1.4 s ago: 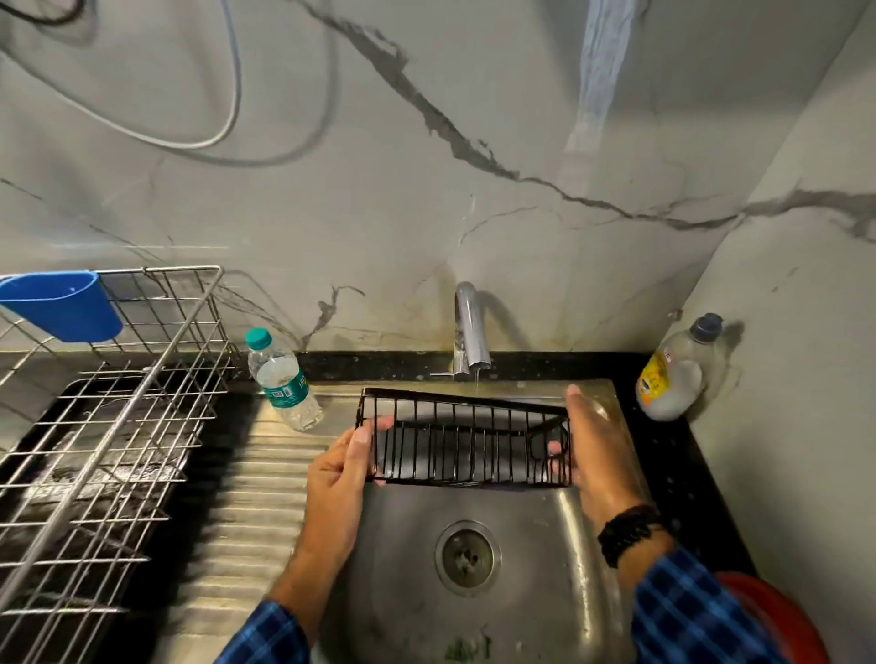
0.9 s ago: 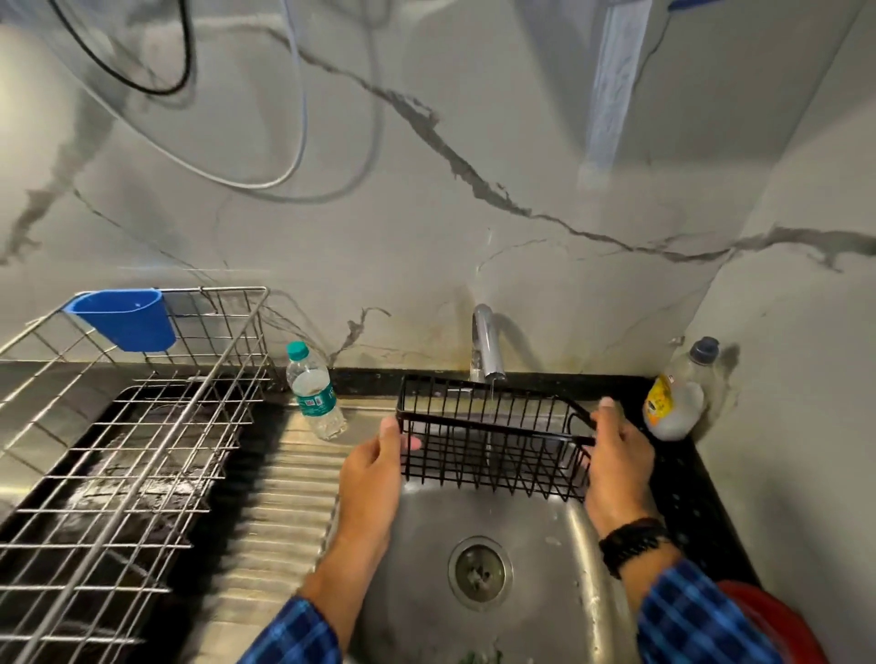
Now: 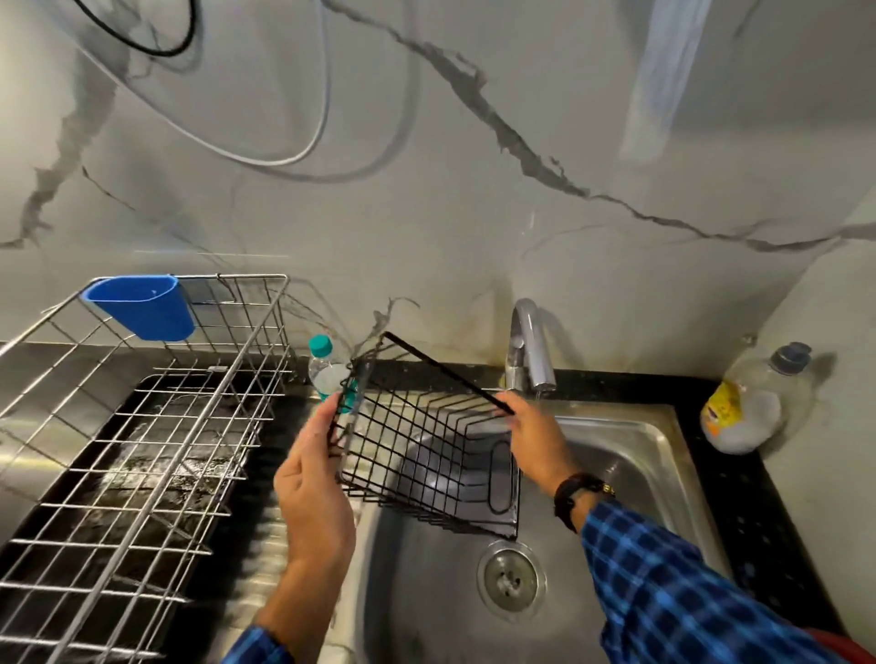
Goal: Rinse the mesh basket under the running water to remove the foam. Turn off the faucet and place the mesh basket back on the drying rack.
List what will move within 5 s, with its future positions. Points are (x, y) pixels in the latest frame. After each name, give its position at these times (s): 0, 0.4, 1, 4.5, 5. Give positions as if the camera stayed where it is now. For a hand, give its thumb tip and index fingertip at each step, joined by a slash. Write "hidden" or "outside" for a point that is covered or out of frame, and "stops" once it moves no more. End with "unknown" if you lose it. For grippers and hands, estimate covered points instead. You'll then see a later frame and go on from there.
black wire mesh basket: (430, 441) (446, 403) (561, 433) hidden (541, 533)
left hand: (320, 421)/(340, 399) (339, 372)/(356, 353) (449, 384)/(464, 427) unknown
right hand: (516, 421)/(492, 401) (527, 445)/(512, 455) (658, 420)/(625, 428) unknown

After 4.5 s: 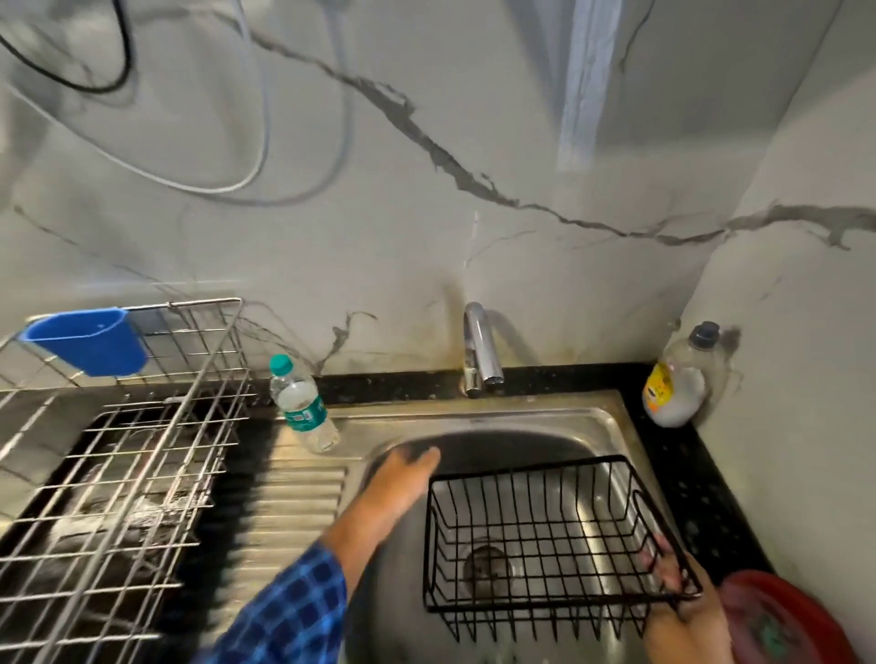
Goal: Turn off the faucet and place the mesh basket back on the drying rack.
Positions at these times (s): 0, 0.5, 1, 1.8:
black wire mesh basket: hidden (497, 514) outside outside

